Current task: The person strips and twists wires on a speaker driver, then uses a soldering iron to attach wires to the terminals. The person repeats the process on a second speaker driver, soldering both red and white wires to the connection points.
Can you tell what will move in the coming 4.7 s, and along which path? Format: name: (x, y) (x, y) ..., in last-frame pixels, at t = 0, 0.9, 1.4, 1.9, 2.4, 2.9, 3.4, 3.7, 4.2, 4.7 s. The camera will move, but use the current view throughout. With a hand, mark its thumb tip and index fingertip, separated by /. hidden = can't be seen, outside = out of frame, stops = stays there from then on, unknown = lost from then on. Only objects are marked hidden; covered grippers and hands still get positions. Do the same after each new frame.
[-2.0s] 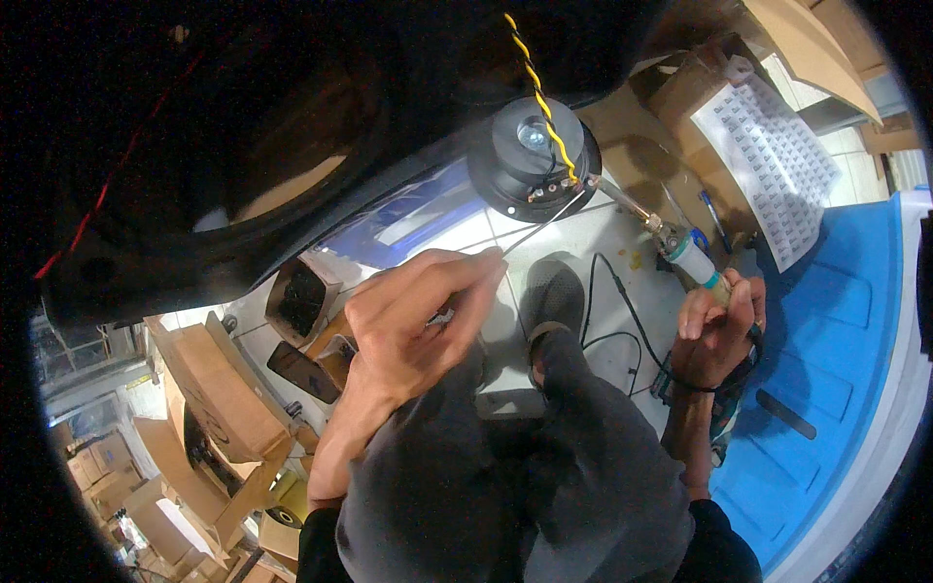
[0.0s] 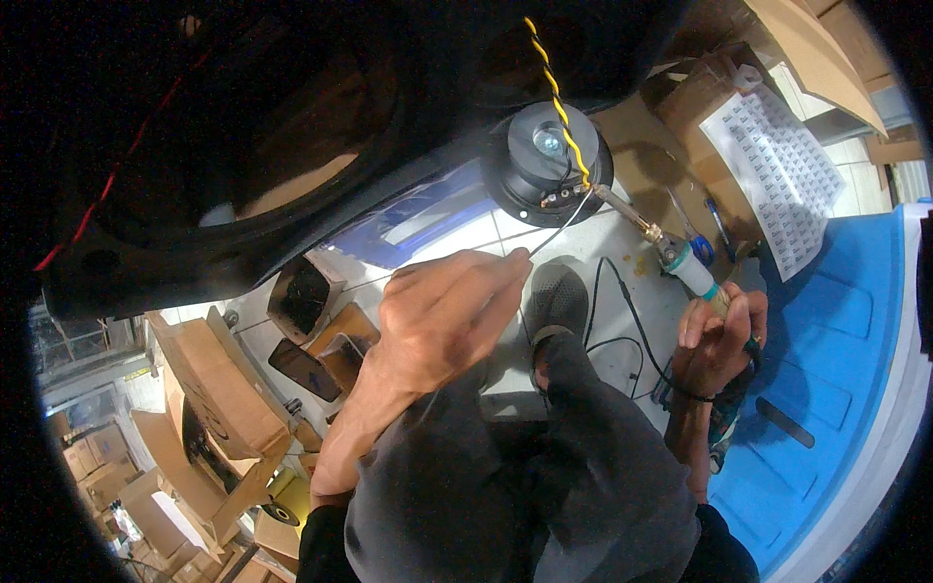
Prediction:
silver solder wire: (560, 229) (566, 224) (568, 231) (571, 284) (571, 284) (571, 283) (571, 284) (572, 285) (573, 223) (572, 218)
left hand: (513, 277)/(517, 266) (520, 266)/(525, 256) (518, 276)/(524, 262) (517, 319)/(526, 294) (517, 325)/(529, 296) (518, 323)/(527, 302) (517, 328)/(527, 297) (514, 328)/(526, 297) (524, 269)/(528, 256) (528, 270)/(532, 249)
right hand: (747, 299)/(720, 297) (744, 303)/(723, 304) (744, 304)/(726, 308) (738, 304)/(728, 318) (737, 305)/(723, 317) (735, 309)/(723, 317) (733, 307)/(723, 318) (733, 309)/(722, 310) stops

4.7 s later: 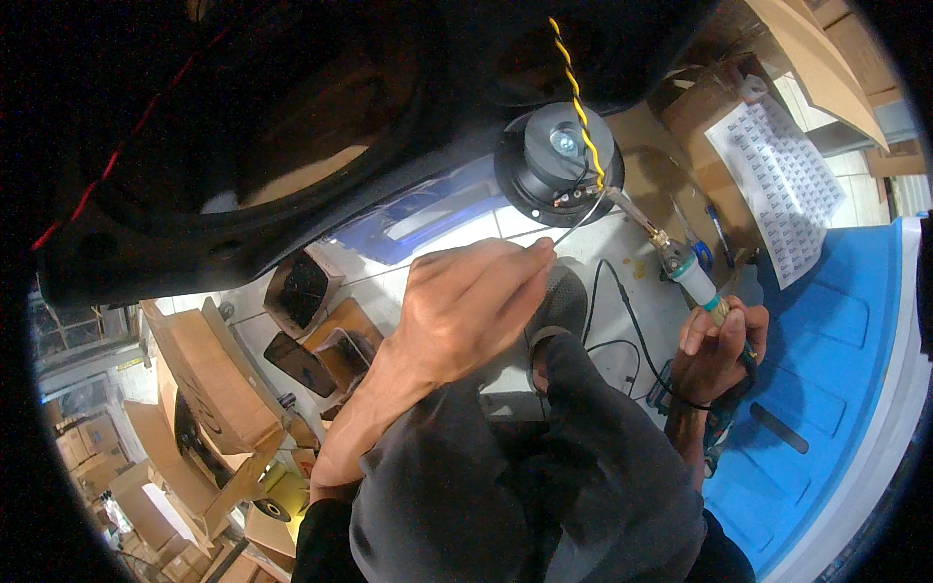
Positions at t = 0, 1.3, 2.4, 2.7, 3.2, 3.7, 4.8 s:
teal and white soldering iron: (685, 268) (680, 274) (660, 275) (660, 275) (682, 303) (646, 284) (634, 278)
silver solder wire: (580, 220) (553, 252) (559, 258) (558, 258) (533, 241) stops
left hand: (535, 270)/(540, 249) (507, 292)/(509, 278) (508, 302)/(515, 286) (507, 302)/(513, 283) (481, 278)/(481, 258) (476, 272)/(476, 253) (488, 275)/(487, 257)
right hand: (733, 315)/(721, 314) (718, 325)/(719, 317) (690, 339)/(685, 305) (699, 340)/(689, 304) (721, 360)/(706, 328) (694, 340)/(681, 310) (685, 335)/(671, 300)

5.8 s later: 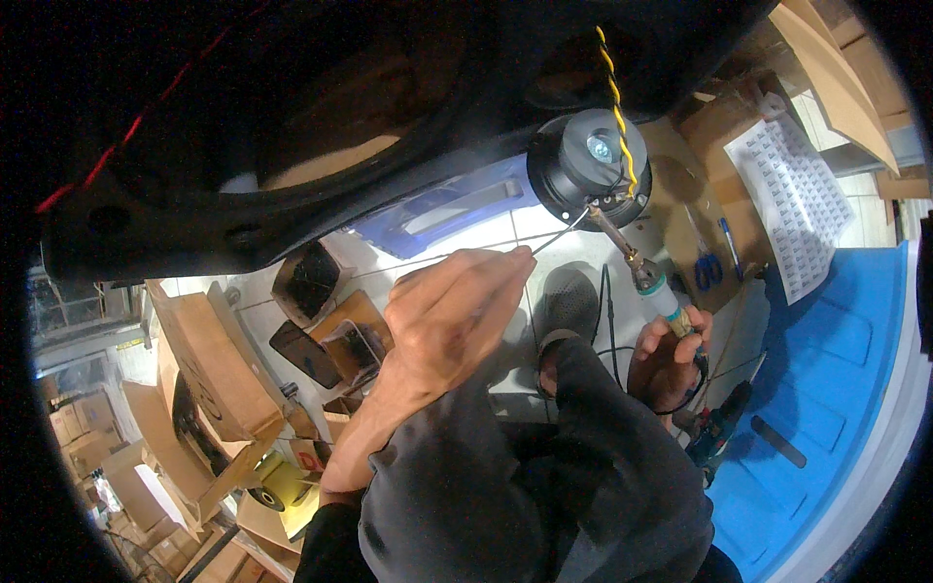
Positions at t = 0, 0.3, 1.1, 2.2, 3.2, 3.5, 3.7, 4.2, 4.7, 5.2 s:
teal and white soldering iron: (655, 287) (656, 288) (656, 285) (660, 287) (668, 288) (678, 304) (667, 323) (644, 338) (667, 328) (808, 302)
silver solder wire: (561, 233) (561, 234) (562, 233) (567, 234) (545, 231) (541, 230) (508, 226) (420, 212) (412, 199) (339, 170)
left hand: (518, 276)/(519, 256) (522, 275)/(520, 257) (521, 277)/(521, 259) (526, 273)/(529, 256) (505, 271)/(502, 255) (496, 269)/(494, 252) (471, 263)/(465, 245) (421, 238)/(415, 235) (396, 239)/(395, 221) (278, 270)/(271, 241)
right hand: (697, 343)/(687, 311) (694, 348)/(688, 326) (694, 348)/(689, 324) (692, 350)/(694, 326) (697, 351)/(699, 321) (709, 359)/(707, 332) (715, 360)/(698, 335) (700, 351)/(673, 344) (711, 353)/(701, 330) (833, 351)/(822, 335)

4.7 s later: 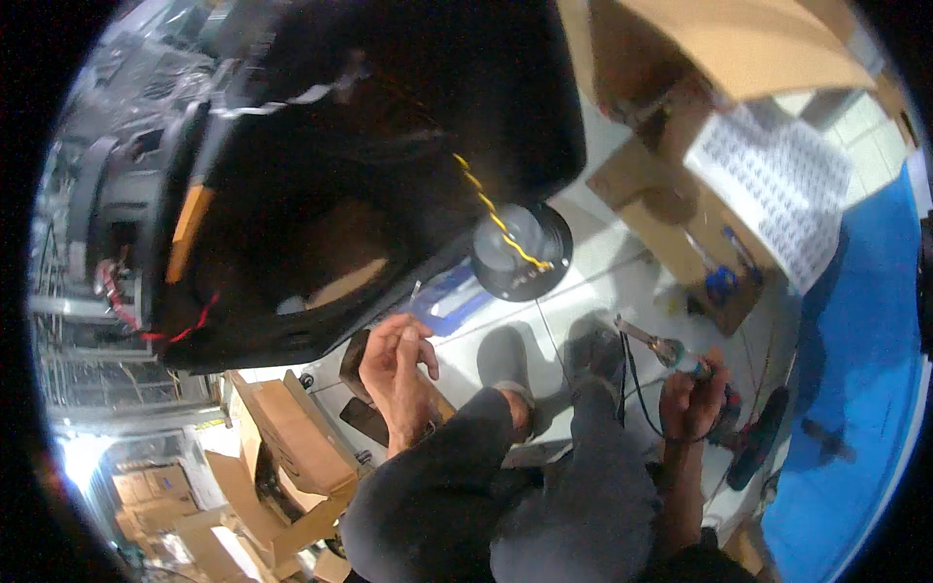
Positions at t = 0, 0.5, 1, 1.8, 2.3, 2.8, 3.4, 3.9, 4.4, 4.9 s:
teal and white soldering iron: (676, 356) (798, 292) (794, 67) outside outside outside outside outside outside outside
silver solder wire: (414, 297) (326, 311) (174, 14) hidden hidden hidden hidden hidden hidden hidden
left hand: (407, 329)/(405, 315) (310, 363)/(305, 349) (143, 119)/(138, 93) outside unknown
right hand: (727, 369)/(711, 349) (844, 334)/(824, 322) unknown

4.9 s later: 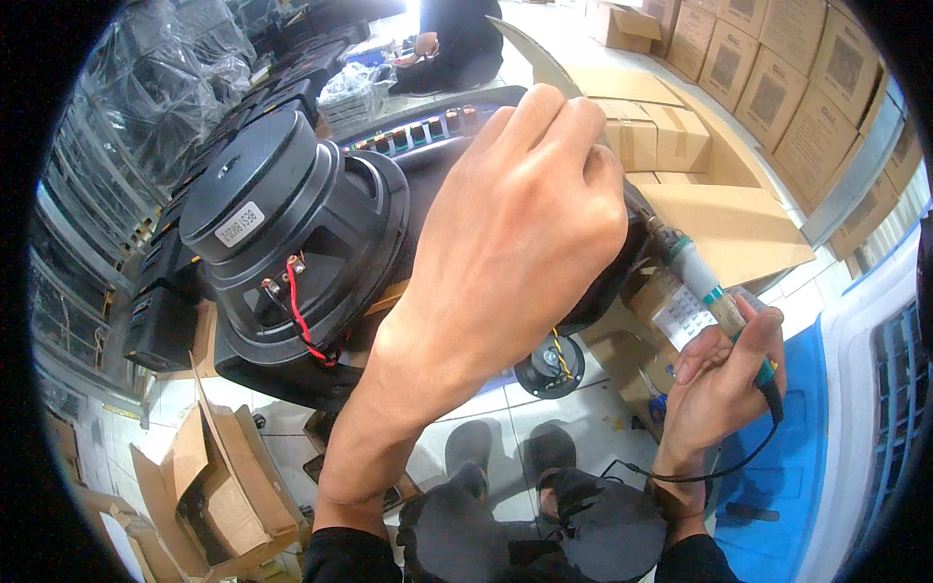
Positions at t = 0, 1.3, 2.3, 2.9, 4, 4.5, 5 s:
teal and white soldering iron: (688, 262) (690, 271) (690, 264) (735, 278) (712, 378) (719, 382) (727, 377)
silver solder wire: hidden hidden hidden (471, 147) (490, 127) (525, 111) hidden
left hand: (567, 187)/(593, 160) (579, 200)/(596, 173) (557, 171)/(592, 146) (440, 192)/(435, 157) (479, 156)/(447, 122) (540, 167)/(485, 112) (541, 184)/(510, 109)
right hand: (773, 303)/(725, 297) (778, 312)/(729, 302) (779, 309)/(729, 299) (817, 360)/(765, 314) (757, 456)/(733, 414) (763, 457)/(738, 412) (768, 456)/(747, 409)

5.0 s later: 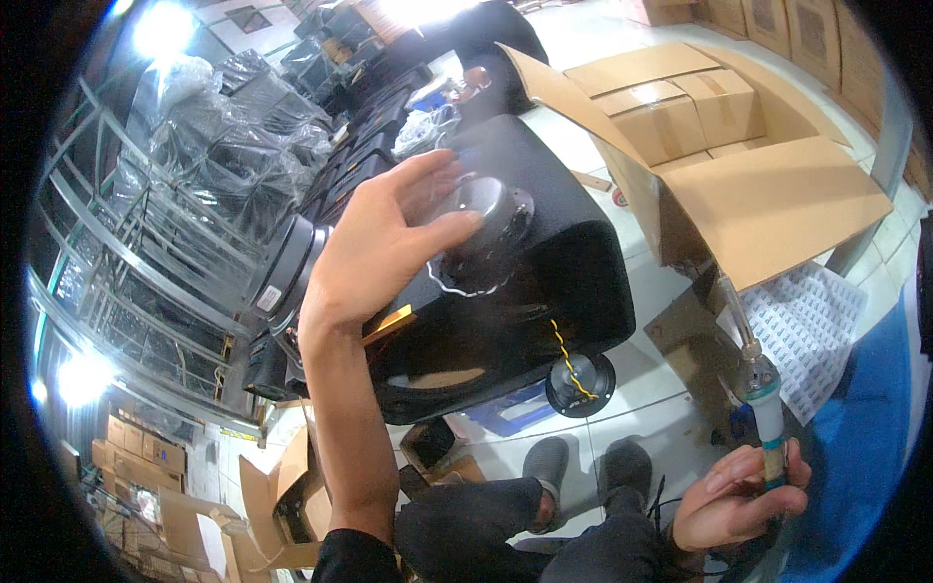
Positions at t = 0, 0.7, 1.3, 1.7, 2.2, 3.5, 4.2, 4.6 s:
teal and white soldering iron: (764, 396) (779, 383) (812, 367) (814, 376) (781, 316) (665, 247) (674, 234) (671, 231)
small silver-backed speaker driver with white wire: (483, 216) (491, 217) (506, 211) (497, 215) (474, 232) (452, 240) stops
left hand: (473, 224)/(453, 158) (512, 196)/(448, 205) (509, 215)/(471, 185) (510, 222)/(464, 171) (489, 207)/(468, 181) (453, 367)/(432, 349) (445, 353)/(437, 338) (444, 348)/(435, 336)
right hand: (799, 508)/(791, 438) (811, 491)/(806, 418) (853, 485)/(841, 408) (848, 507)/(839, 423) (883, 398)/(827, 328) (797, 222)/(721, 236) (772, 159)/(709, 218) (766, 148)/(707, 217)

